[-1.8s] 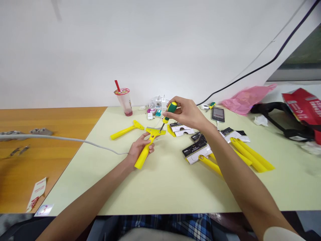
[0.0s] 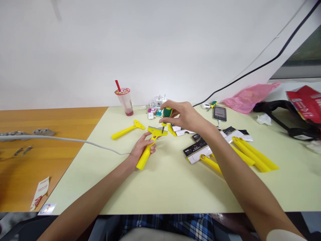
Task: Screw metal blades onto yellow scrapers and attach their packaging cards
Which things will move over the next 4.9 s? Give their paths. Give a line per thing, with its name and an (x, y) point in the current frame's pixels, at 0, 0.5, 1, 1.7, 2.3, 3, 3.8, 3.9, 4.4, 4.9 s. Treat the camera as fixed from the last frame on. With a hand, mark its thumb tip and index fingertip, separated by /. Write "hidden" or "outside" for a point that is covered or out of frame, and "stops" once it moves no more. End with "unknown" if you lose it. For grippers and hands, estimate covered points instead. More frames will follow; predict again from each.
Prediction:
right hand: (159, 121)/(161, 112) (162, 120)/(156, 115) (163, 123)/(156, 118) (163, 126)/(152, 98) (162, 124)/(155, 114) (159, 126)/(161, 123) (164, 125)/(163, 122) (166, 127)/(162, 123) (162, 125)/(165, 123) (161, 124)/(163, 121)

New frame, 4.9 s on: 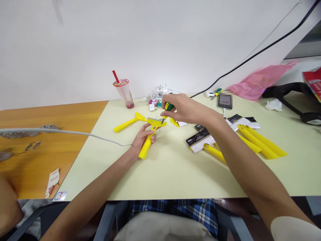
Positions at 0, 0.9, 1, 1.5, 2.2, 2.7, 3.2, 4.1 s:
right hand: (162, 114)/(164, 111) (161, 115)/(158, 110) (164, 115)/(156, 109) (159, 116)/(164, 108) (159, 112)/(168, 107) (165, 120)/(160, 113) (160, 118)/(162, 115) (164, 111)/(174, 114)

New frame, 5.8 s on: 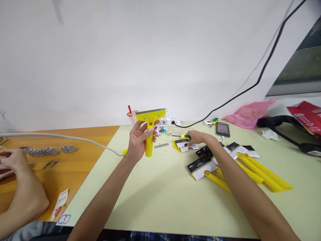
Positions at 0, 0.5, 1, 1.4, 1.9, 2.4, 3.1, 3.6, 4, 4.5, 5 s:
green and yellow screwdriver: (184, 137) (182, 137) (183, 132) (180, 130) (186, 129) (188, 123) (187, 122) (181, 126) (183, 132) (183, 133) (192, 132)
yellow scraper with blade: (150, 133) (159, 117) (149, 116) (146, 115) (138, 113) (157, 121) (160, 126) (164, 136) (164, 136) (161, 139) (166, 132)
black and white packaging card: (183, 143) (181, 143) (173, 140) (168, 138) (172, 139) (171, 132) (167, 123) (163, 125) (161, 126) (162, 127) (165, 122)
left hand: (154, 129)/(150, 121) (162, 120)/(164, 113) (156, 113)/(151, 107) (154, 112)/(140, 98) (142, 106)/(120, 91) (159, 112)/(150, 101) (152, 112)/(148, 112) (159, 117)/(156, 115) (160, 126)/(160, 124) (160, 129)/(161, 125) (167, 133)/(166, 112)
right hand: (189, 147)/(188, 142) (188, 148)/(187, 143) (184, 139)/(186, 138) (177, 138)/(185, 137) (180, 138)/(190, 137) (177, 128)/(186, 131) (182, 124)/(177, 124) (182, 126)/(177, 128) (175, 125)/(181, 132) (173, 126)/(182, 132) (176, 124)/(188, 131)

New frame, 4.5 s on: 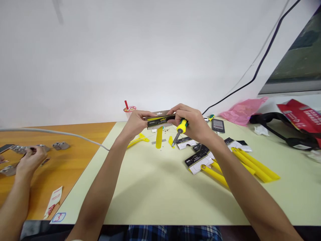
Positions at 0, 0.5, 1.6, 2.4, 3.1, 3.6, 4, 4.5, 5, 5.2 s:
green and yellow screwdriver: (182, 127) (192, 125) (201, 118) (194, 110) (191, 117) (180, 137) (181, 130) (176, 118) (178, 122) (180, 126)
yellow scraper with blade: (160, 133) (166, 126) (165, 134) (182, 155) (200, 184) stops
black and white packaging card: (160, 122) (164, 116) (165, 117) (170, 135) (185, 163) stops
black and white packaging card: (186, 143) (186, 143) (186, 143) (186, 143) (186, 143) (183, 143) (184, 140) (166, 129) (174, 133) (180, 137)
left hand: (158, 124)/(160, 119) (166, 127)/(165, 105) (163, 121)/(161, 113) (175, 138)/(171, 138) (190, 163)/(184, 159) (158, 138)/(155, 137) (148, 136)/(144, 134) (168, 128)/(163, 132) (150, 140)/(146, 135) (143, 144)/(139, 136)
right hand: (172, 120)/(181, 126) (175, 117)/(187, 125) (174, 118)/(193, 121) (176, 122)/(195, 121) (183, 125)/(194, 129) (186, 150)/(185, 141) (181, 140)/(186, 135) (166, 129)/(175, 125) (177, 131)/(180, 129) (181, 135)/(183, 132)

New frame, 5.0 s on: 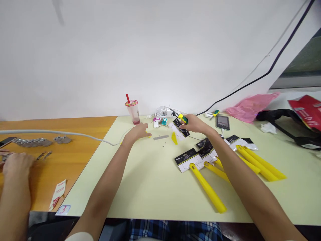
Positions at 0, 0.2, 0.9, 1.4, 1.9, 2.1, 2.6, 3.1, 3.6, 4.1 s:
green and yellow screwdriver: (182, 118) (184, 122) (186, 125) (188, 123) (172, 130) (173, 129) (176, 125) (196, 99) (203, 95) (192, 101)
yellow scraper: (140, 137) (137, 137) (140, 128) (143, 123) (144, 121) (144, 119) (146, 121) (157, 125) (164, 127) (163, 130)
black and white packaging card: (179, 129) (184, 134) (186, 137) (191, 138) stops
small yellow clamp plate: (174, 138) (174, 138) (174, 138) (174, 138) (173, 136) (172, 136) (178, 136) (183, 111) (182, 102) (176, 111)
left hand: (153, 136)/(148, 130) (145, 139)/(141, 131) (146, 122)/(147, 115) (146, 116)/(147, 103) (148, 106)/(151, 108) (148, 105)/(152, 107) (151, 105)/(153, 108) (163, 111)/(165, 112) (170, 115)/(171, 114) (171, 115)/(172, 115)
right hand: (180, 127)/(183, 125) (184, 131)/(187, 128) (188, 134)/(188, 131) (187, 130)/(190, 129) (171, 140)/(175, 136) (173, 140)/(175, 136) (181, 133)/(179, 131) (182, 113)/(190, 110) (179, 104)/(194, 105) (172, 110)/(187, 111)

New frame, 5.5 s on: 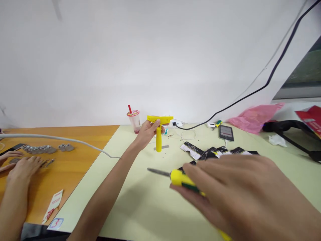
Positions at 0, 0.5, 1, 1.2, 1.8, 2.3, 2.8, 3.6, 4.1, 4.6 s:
green and yellow screwdriver: (181, 179) (167, 182) (155, 185) (158, 152) (160, 151) (161, 149) (169, 142) (175, 132) (165, 142) (165, 145)
yellow scraper: (159, 133) (158, 129) (158, 167) (158, 176) (158, 175) (159, 178) (155, 172) (157, 175) stops
small yellow clamp plate: (164, 118) (160, 114) (160, 152) (152, 156) (155, 156) (157, 157) (156, 153) (159, 161) (159, 160) (158, 157)
metal blade strip: (163, 147) (163, 147) (163, 147) (163, 147) (163, 147) (163, 147) (163, 147) (164, 140) (156, 152) (158, 153)
left hand: (162, 119)/(163, 120) (160, 119)/(155, 113) (160, 153)/(156, 151) (160, 157)/(157, 156) (159, 156)/(161, 158) (160, 159)/(163, 159) (156, 154)/(154, 155) (160, 163)/(159, 161) (160, 163)/(158, 161) (158, 157)/(158, 158)

